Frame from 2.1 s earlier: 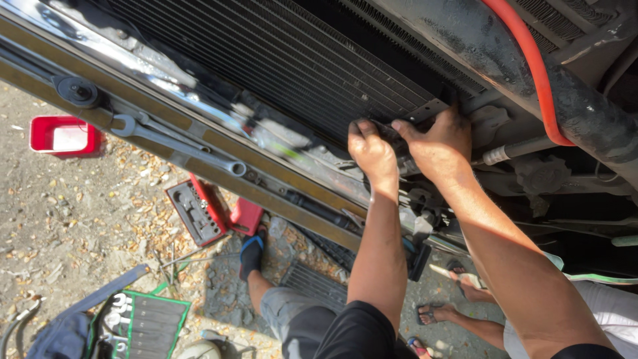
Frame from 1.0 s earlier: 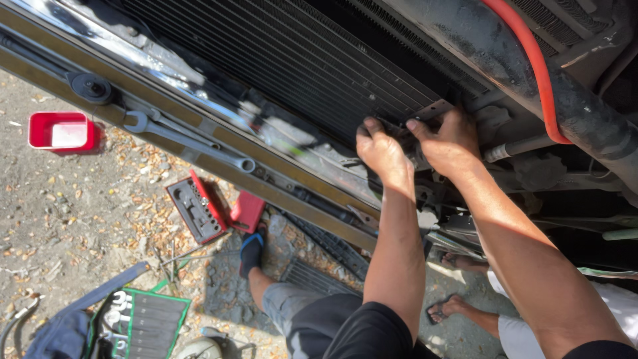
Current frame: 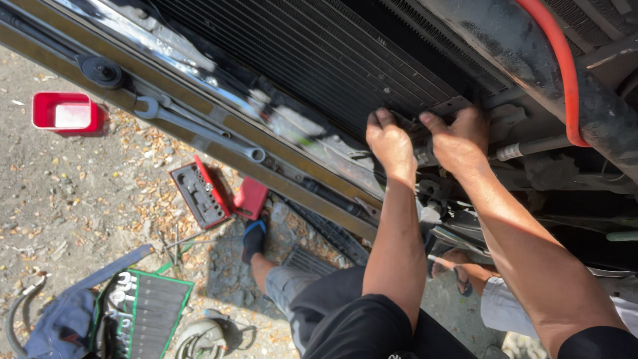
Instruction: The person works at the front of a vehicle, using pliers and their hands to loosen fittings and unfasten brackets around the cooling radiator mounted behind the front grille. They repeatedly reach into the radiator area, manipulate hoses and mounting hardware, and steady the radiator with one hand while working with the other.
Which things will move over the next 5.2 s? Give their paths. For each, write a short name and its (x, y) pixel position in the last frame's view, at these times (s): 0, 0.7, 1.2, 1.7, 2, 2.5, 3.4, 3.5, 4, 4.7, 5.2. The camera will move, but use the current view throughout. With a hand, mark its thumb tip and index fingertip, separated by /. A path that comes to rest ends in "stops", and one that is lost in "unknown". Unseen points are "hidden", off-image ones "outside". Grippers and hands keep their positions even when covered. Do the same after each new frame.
black finned condenser radiator: (304, 52) (304, 51) (310, 54) (322, 57) (333, 60) (312, 59) (305, 69) (306, 66) (307, 66) (303, 73) (269, 48)
left hand: (380, 109)/(396, 111) (373, 104)/(386, 101) (376, 96)/(389, 96) (373, 95)/(385, 96) (373, 89)/(403, 95) (374, 101)/(405, 102) (379, 112)/(407, 110) (378, 113)/(403, 116) (393, 122)/(415, 127) (401, 124)/(396, 126) (387, 134)/(378, 122)
right hand: (423, 117)/(428, 112) (422, 119)/(445, 92) (423, 106)/(442, 93) (423, 101)/(439, 86) (420, 99)/(435, 78) (424, 114)/(431, 110) (426, 122)/(432, 116) (424, 123)/(431, 117) (433, 141)/(431, 132) (434, 135)/(437, 130) (387, 172)/(389, 169)

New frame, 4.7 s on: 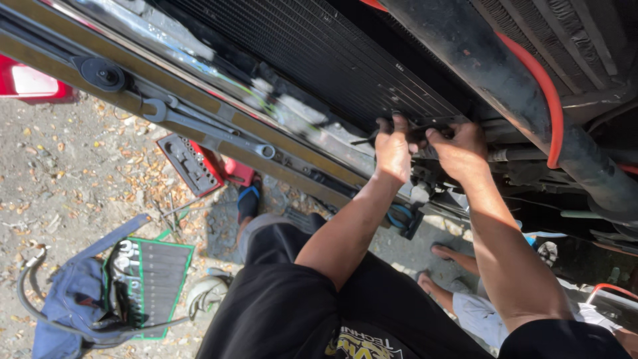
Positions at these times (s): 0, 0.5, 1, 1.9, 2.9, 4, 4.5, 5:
blue-handled long-nose pliers: (396, 214) (396, 214) (396, 214) (396, 214) (396, 214) (393, 216) (429, 184) (402, 194)
black finned condenser radiator: (304, 58) (288, 47) (243, 33) (254, 33) (276, 51) (280, 40) (275, 36) (289, 49)
left hand: (399, 113)/(392, 110) (389, 135)/(382, 123) (401, 144)/(389, 128) (397, 153)/(401, 132) (413, 150)/(428, 112) (431, 112)/(424, 90) (440, 124)/(440, 97) (455, 128)/(457, 106)
right hand: (429, 130)/(432, 124) (384, 163)/(386, 159) (340, 120)/(343, 124) (372, 129)/(370, 123) (357, 239)/(375, 209) (365, 223)/(367, 221) (387, 189)/(405, 182) (375, 200)/(395, 198)

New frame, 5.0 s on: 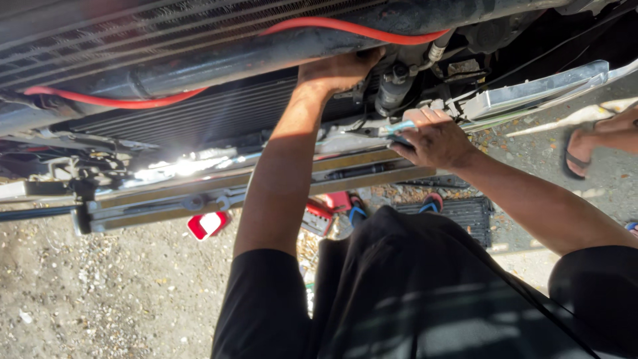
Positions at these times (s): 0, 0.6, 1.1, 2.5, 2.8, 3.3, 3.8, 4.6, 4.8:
blue-handled long-nose pliers: (389, 132) (415, 153) stops
black finned condenser radiator: (214, 118) (218, 112) (221, 138) (264, 96) (269, 97) (270, 94) (279, 91) (263, 93) (263, 95)
left hand: (384, 46)/(375, 27) (374, 54)/(364, 29) (475, 314)/(527, 311) (352, 71)/(369, 66) (361, 62)/(371, 65) (360, 67)/(366, 68) (336, 69)/(334, 75) (293, 91)/(275, 94) (293, 87)/(276, 93)
right hand: (395, 149)/(411, 134) (412, 173)/(430, 158) (411, 148)/(417, 137) (366, 67)/(372, 55) (366, 60)/(370, 50) (375, 70)/(380, 57) (377, 61)/(397, 57) (394, 66)/(392, 53) (396, 68)/(391, 58)

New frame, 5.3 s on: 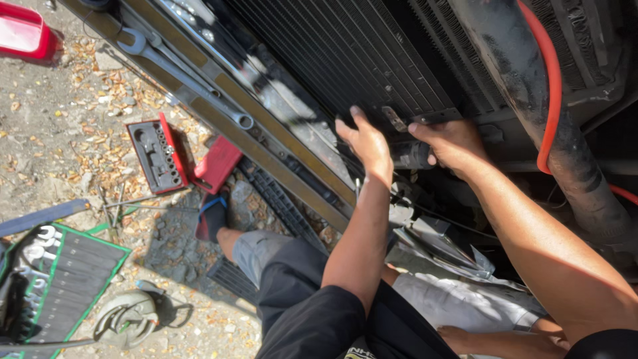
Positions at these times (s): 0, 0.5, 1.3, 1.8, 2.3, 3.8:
black finned condenser radiator: (329, 48) (330, 55) (278, 7) (309, 14) outside hidden
left hand: (354, 109)/(339, 115) (367, 136)/(357, 128) (402, 137)/(422, 101) (420, 154)/(424, 128) (363, 127)/(373, 109) (310, 124)/(338, 83)
right hand: (412, 127)/(415, 132) (411, 119)/(418, 130) (384, 141)/(389, 140) (340, 143)/(353, 147) (325, 120)/(353, 137) (332, 132)/(357, 132)

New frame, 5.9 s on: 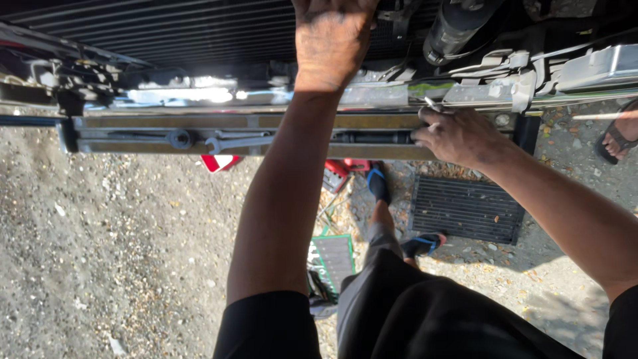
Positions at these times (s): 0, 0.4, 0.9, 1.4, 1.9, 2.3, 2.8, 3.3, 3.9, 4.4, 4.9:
black finned condenser radiator: (229, 32) (211, 22) (206, 25) (214, 30) (201, 28) (198, 30) (200, 32) (204, 41) hidden hidden hidden
left hand: (365, 12)/outside outside (381, 9)/outside (395, 25)/outside (394, 39)/outside outside outside (373, 16)/outside (369, 10)/outside (364, 20)/outside (374, 17)/outside
right hand: (428, 145)/(424, 137) (421, 119)/(426, 110) (384, 55)/(389, 38) (399, 75)/(395, 72) (410, 41)/(406, 54) (401, 45)/(400, 52) (399, 50)/(393, 67) (391, 56)/(388, 73) (381, 59)/(378, 68) (369, 58)/(366, 58) (374, 49)/(389, 52)

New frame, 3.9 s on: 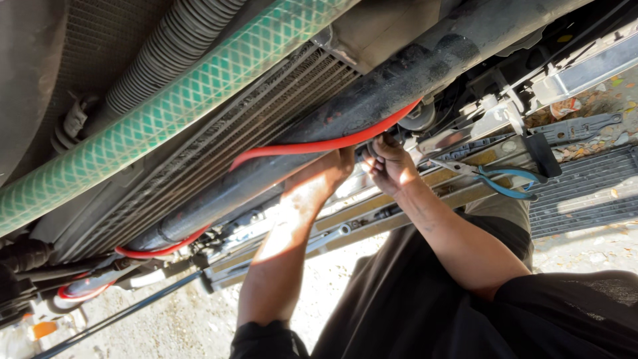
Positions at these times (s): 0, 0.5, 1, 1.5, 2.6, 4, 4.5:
left hand: (344, 138)/(335, 121) (345, 142)/(337, 129) (348, 144)/(340, 130) (356, 182)/(362, 180) (386, 116)/(397, 110) (396, 110)/(409, 105) (388, 101)/(395, 115)
right hand: (377, 140)/(379, 146) (368, 142)/(367, 140) (367, 138)/(381, 131) (378, 138)/(385, 133) (398, 99)/(396, 86) (399, 93)/(408, 78) (394, 89)/(390, 48)

